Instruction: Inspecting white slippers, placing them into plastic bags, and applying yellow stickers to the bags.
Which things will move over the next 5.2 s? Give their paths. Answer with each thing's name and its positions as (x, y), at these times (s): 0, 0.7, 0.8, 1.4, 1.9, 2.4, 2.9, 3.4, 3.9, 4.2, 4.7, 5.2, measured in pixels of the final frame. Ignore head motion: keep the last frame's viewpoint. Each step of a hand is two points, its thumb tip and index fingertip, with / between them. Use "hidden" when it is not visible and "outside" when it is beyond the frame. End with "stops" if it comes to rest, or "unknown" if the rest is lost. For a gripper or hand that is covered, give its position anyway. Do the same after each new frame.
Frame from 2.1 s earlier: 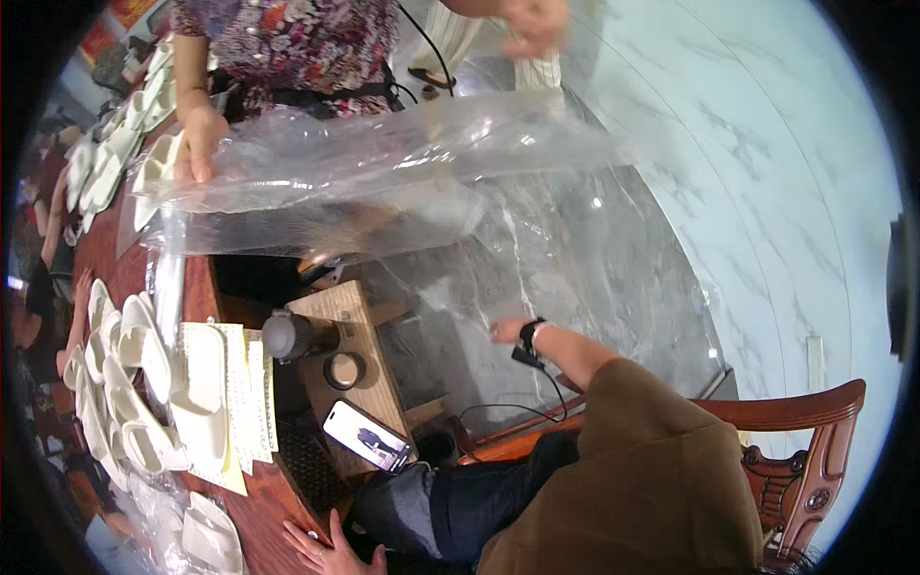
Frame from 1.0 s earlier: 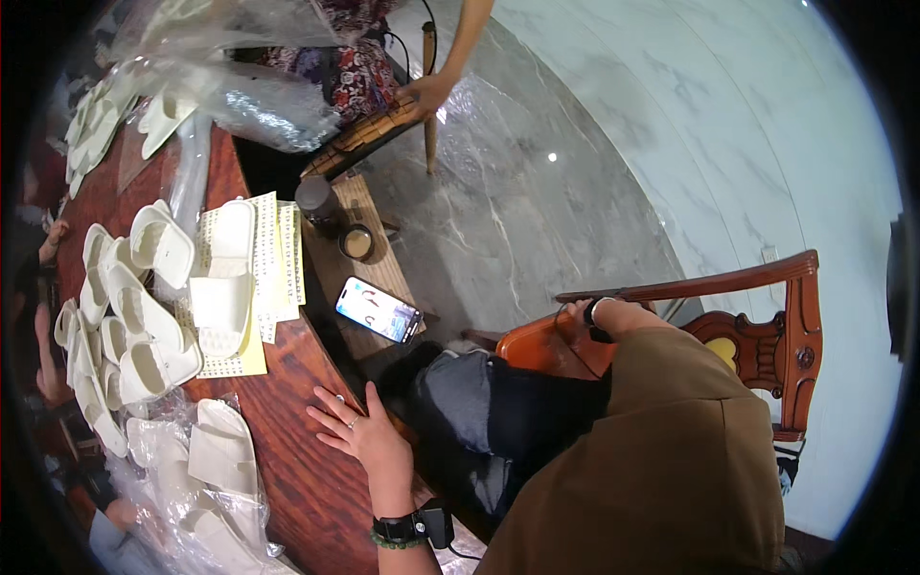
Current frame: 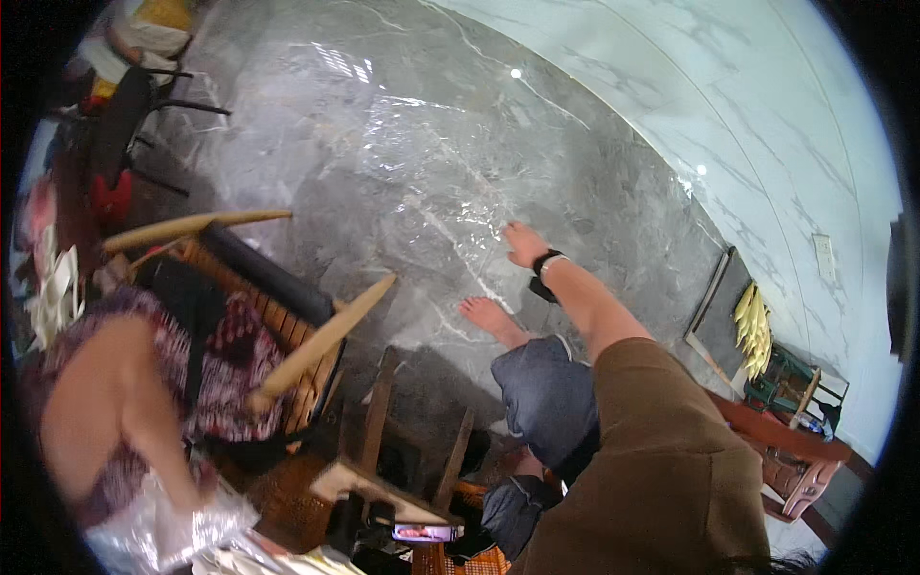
empty clear plastic bag: (438, 180) (427, 202) (439, 173) (440, 145) (427, 151) (299, 292) hidden (101, 470) (109, 437) (110, 469) (95, 463) hidden
red-brown wooden chair: (776, 453) (776, 453) (776, 453) (776, 453) (776, 453) (776, 453) (776, 453) (776, 453) (776, 453) (691, 500) (616, 535) hidden
left hand: (453, 548)/(416, 540) (434, 512)/(396, 495) (438, 512)/(399, 496) (432, 503)/(397, 486) (430, 511)/(397, 488) outside/(443, 567) outside outside (629, 517)/(634, 508) (657, 467)/(654, 463) (630, 501)/(627, 496) (590, 571)/(573, 574)
right hand: (510, 257)/(504, 231) (481, 222)/(477, 216) (484, 235)/(480, 233) (461, 196)/(473, 195) (467, 204)/(476, 194) (552, 338)/(528, 300) unknown

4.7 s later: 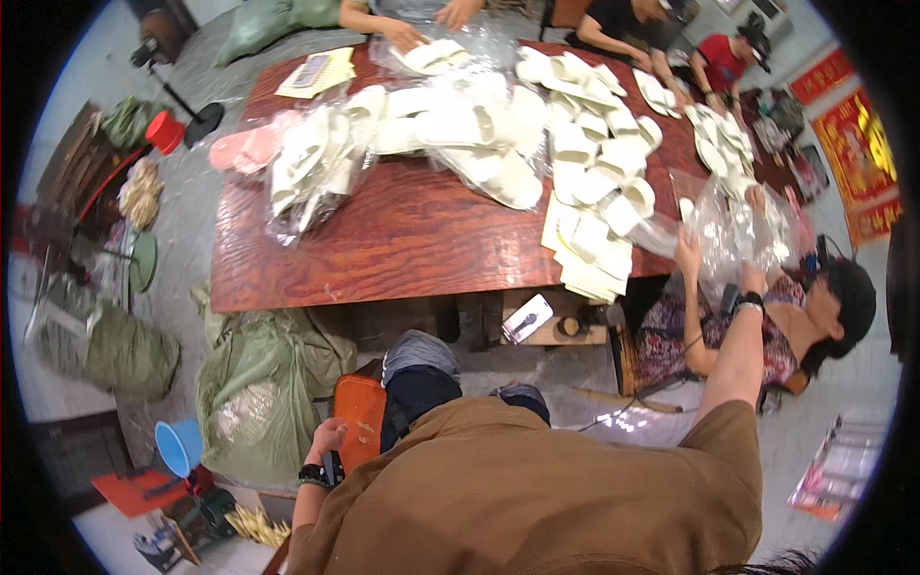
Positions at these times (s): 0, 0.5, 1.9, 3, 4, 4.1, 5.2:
red-brown wooden chair: (359, 417) hidden (419, 441) hidden hidden hidden (309, 485)
left hand: (342, 422)/(343, 419) (328, 365)/(329, 340) (286, 335)/(286, 288) (299, 342)/(303, 315) (275, 312)/(274, 286) (264, 317)/(261, 292) (277, 472)/(274, 485)
right hand: (742, 267)/(744, 270) (584, 352)/(586, 349) (426, 417)/(437, 416) (455, 412)/(461, 411) (433, 333)/(421, 325) (420, 324)/(408, 316) (282, 378)/(272, 365)

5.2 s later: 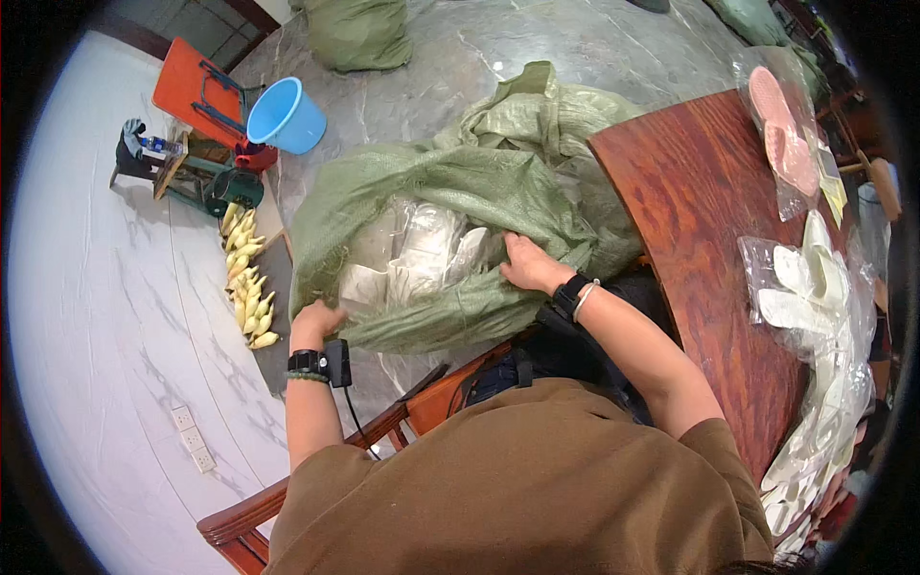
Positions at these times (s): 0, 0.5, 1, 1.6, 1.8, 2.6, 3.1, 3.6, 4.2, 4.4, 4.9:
green woven sack: (431, 252) (479, 249) stops
bundle of bagged white slippers: (420, 259) (417, 259) (420, 274) (395, 237) (463, 188) hidden (816, 402) (808, 420) stops
left hand: (343, 303)/(320, 297) (387, 282)/(357, 261) (400, 299)/(376, 265) (348, 274)/(324, 243) (327, 229)/(282, 171) unknown
right hand: (497, 270)/(503, 239) (462, 272)/(503, 228) (462, 313)/(444, 264) (464, 308)/(455, 239) (552, 316)/(562, 216) unknown

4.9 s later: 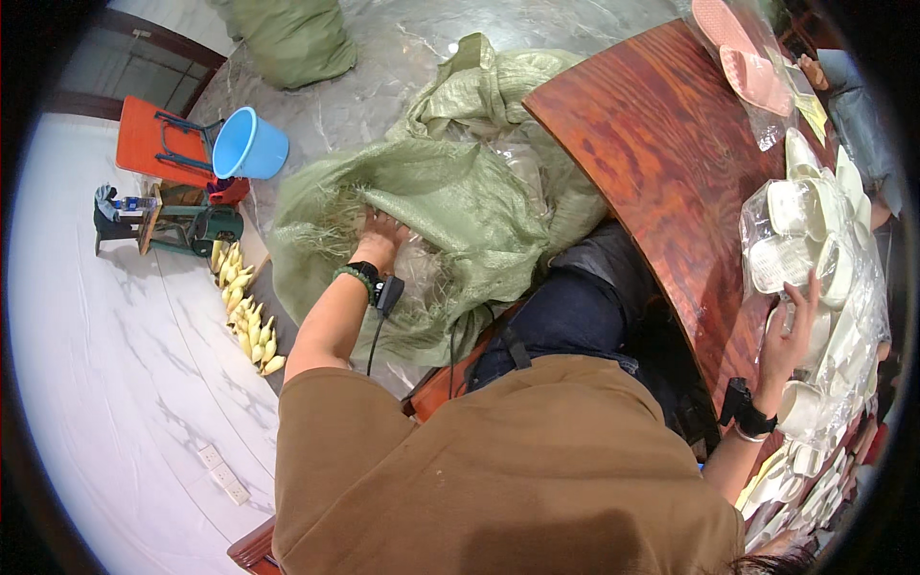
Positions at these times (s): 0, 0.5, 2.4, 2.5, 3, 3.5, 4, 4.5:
pair of white slippers: hidden hidden (852, 214) (834, 194) (788, 199) (748, 224) (759, 256) (779, 338)
clear plastic slipper bag: hidden hidden (849, 207) (830, 187) (785, 192) (742, 210) (755, 243) (772, 335)
left hand: (385, 268)/(406, 223) (395, 252)/(391, 219) (829, 147)/(824, 128) (814, 125)/(812, 118) (773, 93)/(767, 105) (756, 109)/(720, 76) (754, 123)/(731, 89) (754, 228)/(777, 182)
right hand: (786, 306)/(790, 288) (700, 278)/(693, 265) (770, 353)/(779, 345) (768, 356)/(777, 346) (761, 355)/(793, 334) (780, 362)/(801, 341) (730, 342)/(754, 329) (807, 401)/(812, 383)

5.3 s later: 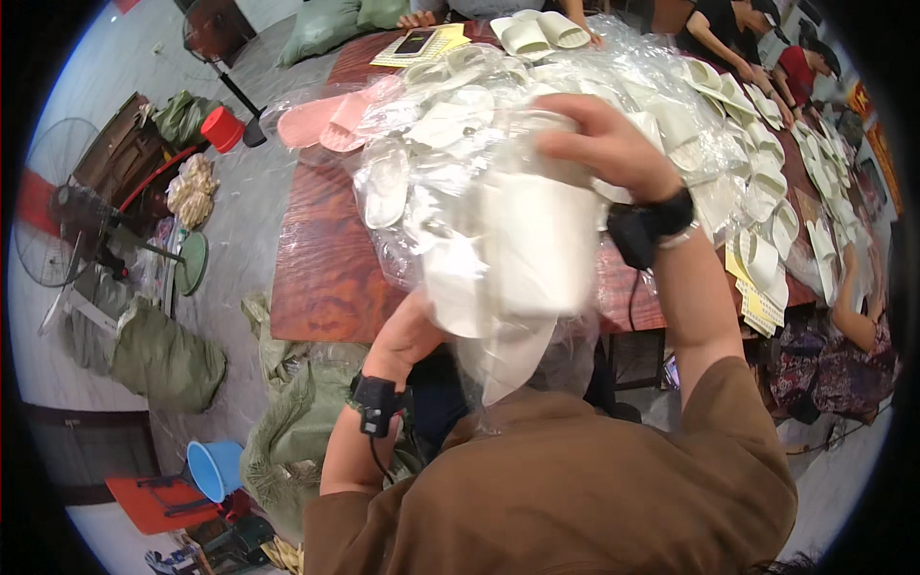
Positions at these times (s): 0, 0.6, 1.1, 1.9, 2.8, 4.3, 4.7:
pair of white slippers: (510, 252) (485, 234) (481, 236) (486, 238) (510, 262) (519, 238) (530, 242)
clear plastic slipper bag: (515, 273) (495, 259) (494, 257) (495, 251) (517, 283) (536, 279) (536, 279)
left hand: (449, 286)/(471, 272) (440, 236)/(425, 231) (421, 238)/(406, 230) (426, 241)/(410, 229) (421, 232)/(443, 224) (477, 231)/(468, 179) (517, 245)/(533, 197)
right hand: (542, 150)/(519, 127) (497, 128)/(494, 110) (570, 371)/(555, 362) (503, 329)/(519, 274) (506, 292)/(503, 260) (502, 276)/(513, 253) (591, 273)/(583, 254)

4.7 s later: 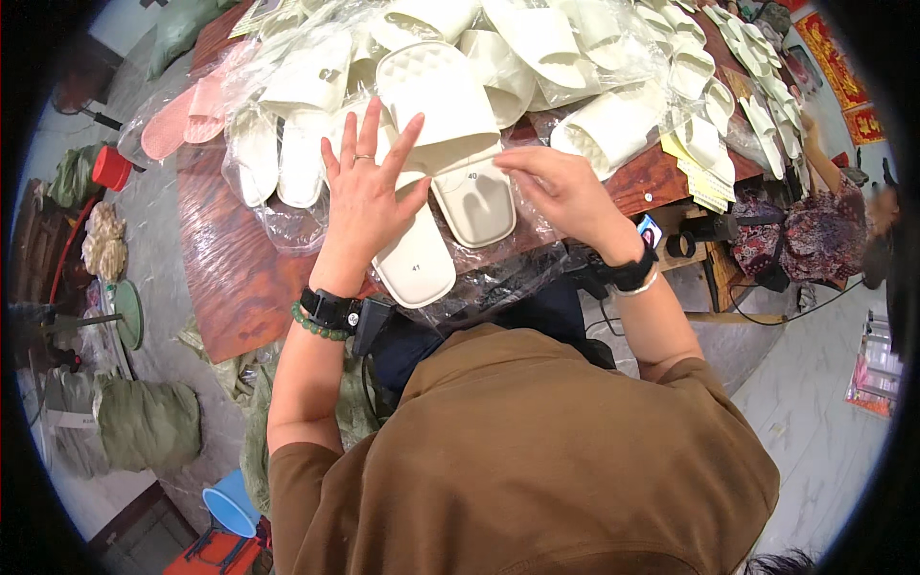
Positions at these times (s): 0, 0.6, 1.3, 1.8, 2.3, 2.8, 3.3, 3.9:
left hand: (419, 177)/(422, 119) (417, 169)/(440, 131) (423, 168)/(451, 132) (419, 168)/(445, 132) (425, 167)/(449, 132) (425, 167)/(451, 132) (426, 167)/(452, 131) (418, 168)/(442, 133)
right hand: (511, 185)/(497, 166) (490, 187)/(490, 172) (479, 174)/(483, 168) (501, 223)/(504, 218) (491, 216)/(485, 207) (504, 220)/(486, 203) (492, 208)/(488, 202) (479, 200)/(480, 181)

